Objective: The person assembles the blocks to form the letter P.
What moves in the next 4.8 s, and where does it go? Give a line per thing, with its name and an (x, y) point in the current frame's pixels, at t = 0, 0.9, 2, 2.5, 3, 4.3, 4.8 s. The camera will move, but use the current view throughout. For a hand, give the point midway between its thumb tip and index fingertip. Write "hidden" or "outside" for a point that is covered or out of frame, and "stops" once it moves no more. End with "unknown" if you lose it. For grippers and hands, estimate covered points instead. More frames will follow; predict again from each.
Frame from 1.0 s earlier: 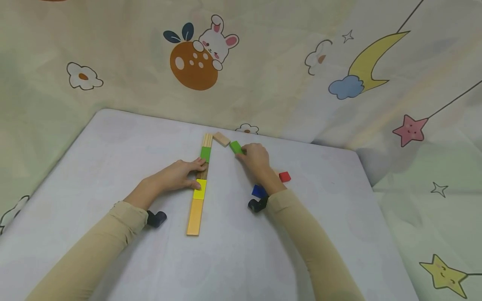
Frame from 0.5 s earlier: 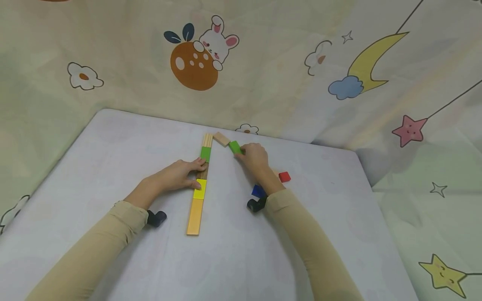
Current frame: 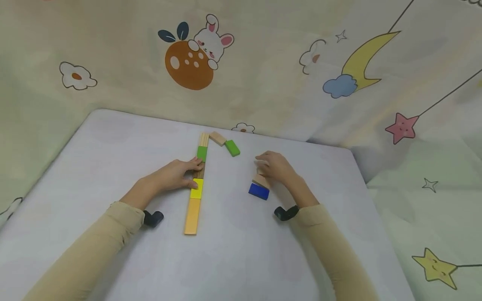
plain wooden block: hidden (255, 165) (244, 163) stops
right hand: (257, 161) (258, 167) (244, 163) (242, 162) (242, 161) (263, 184) (251, 183)

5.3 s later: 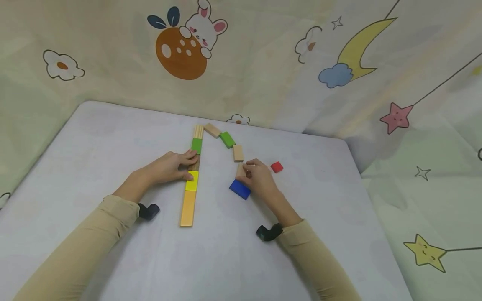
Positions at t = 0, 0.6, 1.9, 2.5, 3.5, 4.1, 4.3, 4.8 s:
blue rectangular block: (240, 189) (240, 189) (240, 189) (240, 189) (232, 188) (219, 181) (218, 178) (218, 174)

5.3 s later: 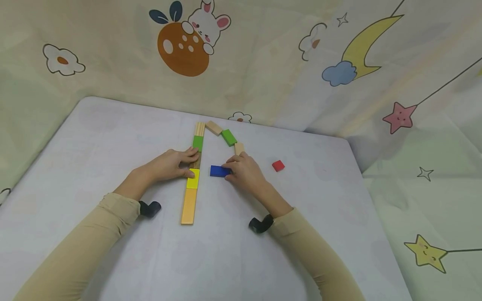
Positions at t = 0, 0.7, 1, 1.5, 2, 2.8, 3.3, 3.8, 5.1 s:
small red square block: (278, 166) (278, 166) (278, 166) (278, 166) (278, 166) (278, 167) (271, 173) (231, 194) (202, 176)
right hand: (224, 173) (224, 171) (224, 171) (227, 169) (283, 167) (283, 167) (273, 174) (232, 196) (201, 175)

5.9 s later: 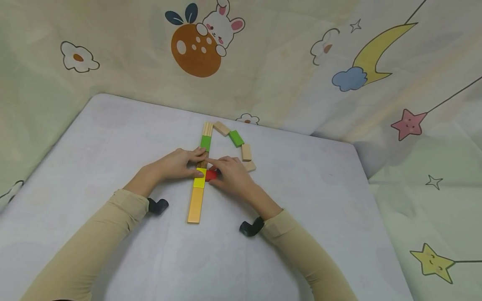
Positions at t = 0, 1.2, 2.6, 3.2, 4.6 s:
small red square block: (211, 175) (212, 164) (212, 167) stops
right hand: (207, 171) (210, 163) (210, 167) (210, 167) (250, 165)

